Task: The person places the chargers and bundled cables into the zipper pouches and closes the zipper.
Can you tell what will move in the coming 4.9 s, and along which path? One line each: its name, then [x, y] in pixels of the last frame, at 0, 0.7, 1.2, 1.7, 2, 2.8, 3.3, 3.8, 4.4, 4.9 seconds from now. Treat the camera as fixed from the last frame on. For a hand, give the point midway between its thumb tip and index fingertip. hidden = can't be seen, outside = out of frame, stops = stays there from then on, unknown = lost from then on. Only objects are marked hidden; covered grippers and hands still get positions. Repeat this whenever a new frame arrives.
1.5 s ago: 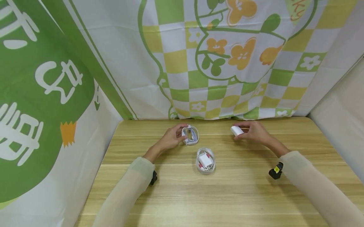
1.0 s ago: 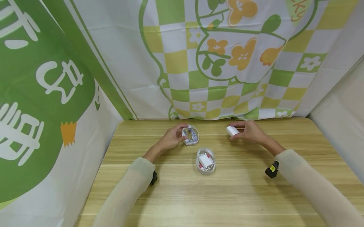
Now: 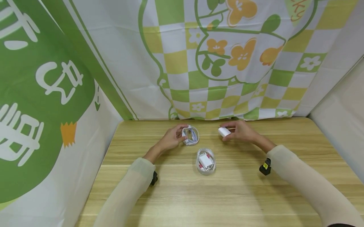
white charger: [224, 132] [219, 132] [216, 131] [212, 131] [209, 132] [203, 133] [202, 133] [201, 134] stops
right hand: [216, 133] [211, 134] [207, 132] [204, 132] [201, 132] [196, 134] stops

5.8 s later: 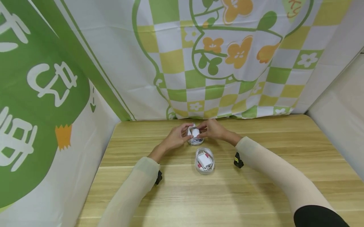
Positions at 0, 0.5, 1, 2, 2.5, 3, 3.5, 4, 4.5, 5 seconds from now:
left hand: [189, 130] [190, 130] [190, 129] [189, 130] [189, 131] [189, 132] [190, 134] [193, 135] stops
right hand: [192, 133] [193, 132] [198, 126] [194, 130] [196, 130] [196, 129] [196, 126] [196, 124] [201, 125] [205, 130]

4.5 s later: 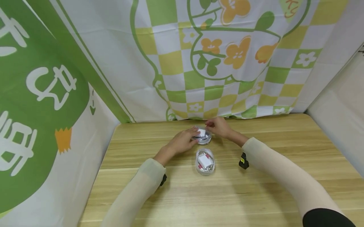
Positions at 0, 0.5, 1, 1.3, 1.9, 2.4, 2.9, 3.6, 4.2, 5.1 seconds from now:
right hand: [200, 126] [205, 131] [206, 139] [205, 142] stops

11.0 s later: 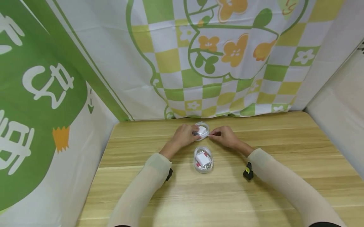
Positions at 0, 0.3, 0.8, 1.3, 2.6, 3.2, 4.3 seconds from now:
right hand: [203, 136] [204, 136] [206, 134] [208, 130] [206, 132] [203, 136] [202, 138]

